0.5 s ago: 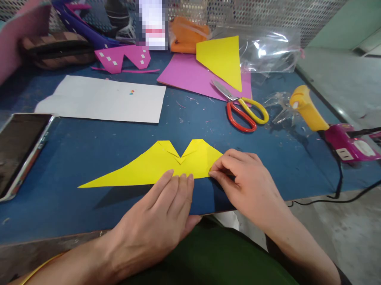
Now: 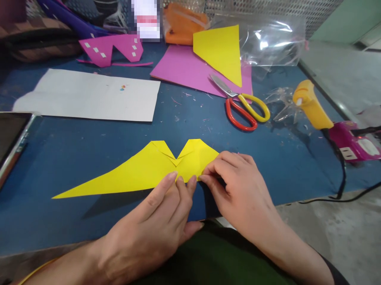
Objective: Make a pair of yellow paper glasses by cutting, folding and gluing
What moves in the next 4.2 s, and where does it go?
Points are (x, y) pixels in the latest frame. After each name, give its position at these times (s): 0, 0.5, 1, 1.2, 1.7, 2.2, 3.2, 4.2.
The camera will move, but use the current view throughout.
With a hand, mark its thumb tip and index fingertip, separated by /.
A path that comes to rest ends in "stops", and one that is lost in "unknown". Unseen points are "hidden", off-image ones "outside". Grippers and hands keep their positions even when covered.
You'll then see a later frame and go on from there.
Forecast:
left hand: (199, 220)/(197, 180) (198, 219)/(197, 181) (203, 219)/(198, 180) (203, 220)/(201, 181) (209, 218)/(202, 186) (212, 219)/(204, 184) (210, 216)/(205, 184) (210, 214)/(212, 181)
right hand: (206, 173)/(208, 183) (207, 173)/(210, 185) (214, 172)/(216, 182) (214, 171)/(214, 182) (214, 172)/(211, 184) (212, 172)/(211, 182) (218, 173)/(221, 181) (223, 170)/(224, 179)

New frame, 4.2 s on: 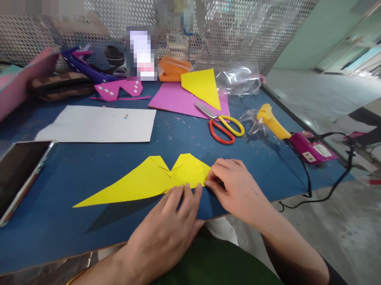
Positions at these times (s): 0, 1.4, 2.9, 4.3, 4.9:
left hand: (202, 219)/(202, 188) (204, 218)/(201, 187) (192, 207)/(200, 189) (205, 219)/(200, 188) (205, 220)/(203, 189)

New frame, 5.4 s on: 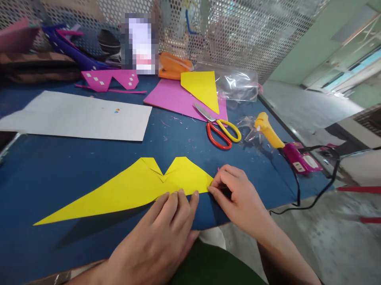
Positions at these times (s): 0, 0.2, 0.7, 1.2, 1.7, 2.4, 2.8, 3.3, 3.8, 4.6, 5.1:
left hand: (197, 230)/(201, 195) (196, 229)/(201, 195) (203, 228)/(204, 195) (203, 224)/(205, 192) (202, 227)/(209, 193) (201, 225)/(209, 193) (202, 224)/(211, 192) (201, 225)/(206, 192) (202, 223)/(210, 191) (197, 227)/(200, 199) (206, 224)/(197, 195)
right hand: (213, 185)/(216, 193) (214, 185)/(216, 192) (212, 185)/(216, 192) (218, 185)/(221, 192) (218, 185)/(221, 192) (225, 185)/(227, 191) (225, 184)/(225, 189) (224, 182)/(226, 190) (224, 180)/(230, 187) (208, 217)/(200, 197) (216, 215)/(215, 191)

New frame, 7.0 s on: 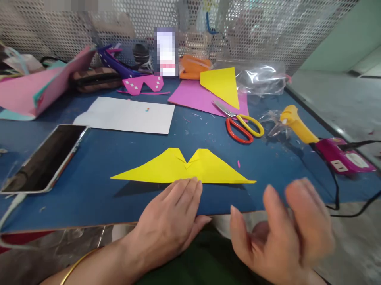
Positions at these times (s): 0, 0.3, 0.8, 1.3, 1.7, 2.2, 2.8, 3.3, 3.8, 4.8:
folded yellow paper glasses cutout: (187, 170) (190, 170) (192, 172) (191, 172) (191, 173) (190, 172) (193, 170) (191, 171) (190, 171) (193, 175)
left hand: (209, 212)/(202, 185) (174, 191)/(183, 183) (179, 183)/(181, 187) (178, 183)/(178, 188) (174, 180)/(171, 190) (173, 181)/(172, 192) (174, 184)/(176, 190) (173, 180)/(171, 190) (173, 180)/(167, 190) (168, 182)/(163, 192)
right hand: (233, 200)/(260, 183) (204, 203)/(196, 182) (213, 198)/(206, 180) (197, 208)/(188, 189) (197, 209)/(189, 191) (194, 210)/(181, 193) (188, 183)/(188, 190) (188, 183)/(190, 192) (193, 182)/(189, 180) (183, 215)/(180, 189)

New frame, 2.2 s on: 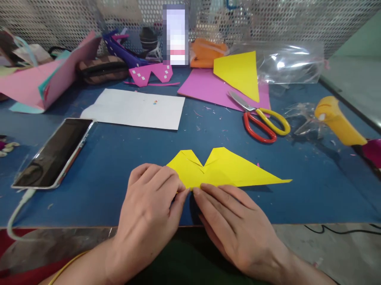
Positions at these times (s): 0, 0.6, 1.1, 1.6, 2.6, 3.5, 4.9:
left hand: (184, 184)/(182, 196) (185, 188)/(187, 194) (183, 182)/(181, 194) (183, 182)/(177, 194) (178, 184)/(172, 195) (174, 185)/(168, 197) (162, 185)/(155, 197)
right hand: (207, 219)/(192, 197) (201, 187)/(200, 195) (200, 187)/(202, 197) (206, 186)/(202, 183) (195, 223)/(191, 192) (180, 224)/(179, 195) (161, 231)/(166, 198)

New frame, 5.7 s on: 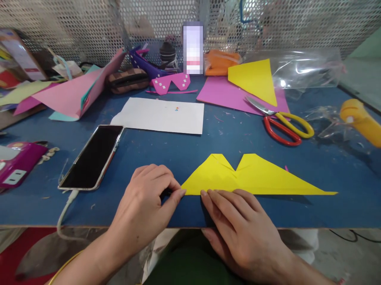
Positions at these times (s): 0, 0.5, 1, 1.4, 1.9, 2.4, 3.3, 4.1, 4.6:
left hand: (179, 186)/(176, 197) (178, 186)/(173, 197) (171, 186)/(167, 198) (164, 196)/(165, 201) (185, 219)/(188, 195) (194, 224)/(188, 193) (207, 238)/(200, 199) (219, 238)/(229, 218) (224, 231)/(227, 194)
right hand: (205, 226)/(198, 197) (196, 224)/(190, 196) (192, 220)/(183, 195) (190, 221)/(182, 196) (200, 221)/(195, 194) (244, 214)/(240, 190) (247, 215)/(242, 192) (247, 216)/(241, 191) (227, 226)/(227, 193)

